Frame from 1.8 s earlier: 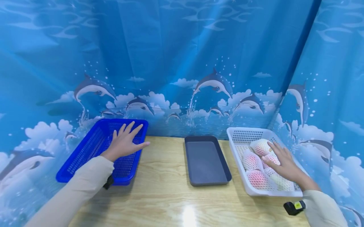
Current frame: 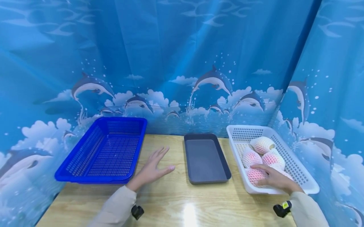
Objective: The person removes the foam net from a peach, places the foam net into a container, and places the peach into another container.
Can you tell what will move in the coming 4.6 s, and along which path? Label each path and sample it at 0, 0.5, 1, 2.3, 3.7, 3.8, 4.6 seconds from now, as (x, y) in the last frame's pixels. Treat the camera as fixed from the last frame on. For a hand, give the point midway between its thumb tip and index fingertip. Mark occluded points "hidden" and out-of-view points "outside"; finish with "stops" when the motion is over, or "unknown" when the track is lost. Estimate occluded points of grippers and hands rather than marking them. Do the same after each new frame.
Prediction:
pink peach: (256, 177) (256, 176) (257, 176) (252, 161) (181, 172) (176, 174) (166, 177)
white foam net: (256, 177) (256, 176) (257, 176) (251, 161) (180, 174) (175, 175) (166, 178)
left hand: (170, 157) (172, 163) (168, 166) unknown
right hand: (252, 175) (251, 175) (253, 175) (250, 157) (180, 169) (174, 171) (165, 173)

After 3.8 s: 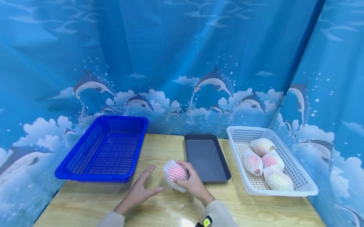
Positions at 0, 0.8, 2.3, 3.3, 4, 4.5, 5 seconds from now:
pink peach: (176, 173) (167, 177) (164, 176) stops
white foam net: (176, 175) (166, 177) stops
right hand: (175, 171) (165, 173) (165, 171) (172, 164) (205, 160) (218, 167) (217, 168)

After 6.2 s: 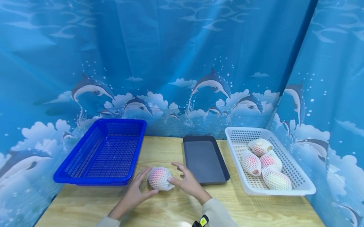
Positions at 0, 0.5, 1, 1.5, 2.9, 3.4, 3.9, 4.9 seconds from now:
pink peach: (160, 178) (160, 178) (158, 178) (164, 174) (188, 168) (191, 168) (192, 170) (188, 168)
white foam net: (161, 178) (160, 178) (158, 178) (164, 174) (189, 168) (192, 169) (193, 170) (190, 168)
left hand: (153, 179) (152, 180) (152, 180) (153, 179) (168, 159) (175, 164) (179, 166) (180, 168)
right hand: (170, 171) (158, 172) (155, 175) (162, 172) (190, 165) (194, 166) (195, 167) (194, 163)

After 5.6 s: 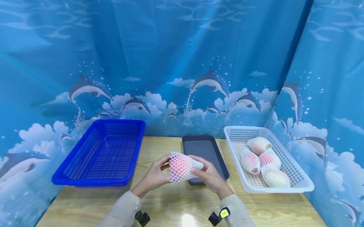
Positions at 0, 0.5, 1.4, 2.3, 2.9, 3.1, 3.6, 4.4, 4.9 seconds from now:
pink peach: (181, 166) (181, 167) (176, 166) (146, 158) (114, 154) (111, 156) (111, 160) (118, 162) (117, 162)
white foam net: (184, 167) (183, 168) (184, 166) (199, 163) (204, 165) (203, 166) stops
left hand: (176, 168) (175, 168) (172, 165) (145, 158) (112, 152) (108, 154) (110, 158) (116, 159) (116, 158)
right hand: (189, 163) (189, 166) (194, 164) (209, 162) (214, 161) (213, 161) (210, 163) stops

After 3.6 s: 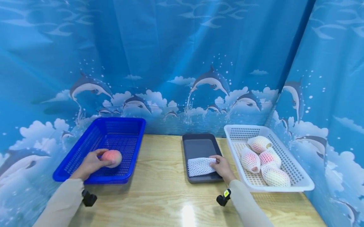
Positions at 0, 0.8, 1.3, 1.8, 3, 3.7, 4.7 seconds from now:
pink peach: (111, 158) (118, 160) (118, 160) (118, 159) (113, 164) (108, 167) (108, 167)
left hand: (110, 156) (117, 157) (116, 156) (116, 156) (116, 155) (115, 152) (133, 145)
right hand: (210, 162) (210, 163) (210, 162) (210, 161) (211, 156) (218, 149) (245, 139)

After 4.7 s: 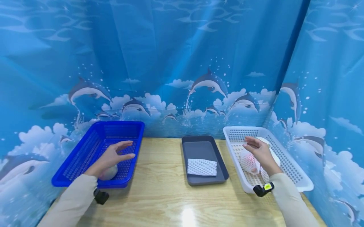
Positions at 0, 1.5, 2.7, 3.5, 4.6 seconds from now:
peach wrapped in white foam net: (250, 162) (250, 162) (249, 161) (251, 154) (230, 150)
left hand: (132, 148) (159, 169) (162, 172) stops
right hand: (244, 140) (246, 157) (246, 159) (248, 151) (228, 147)

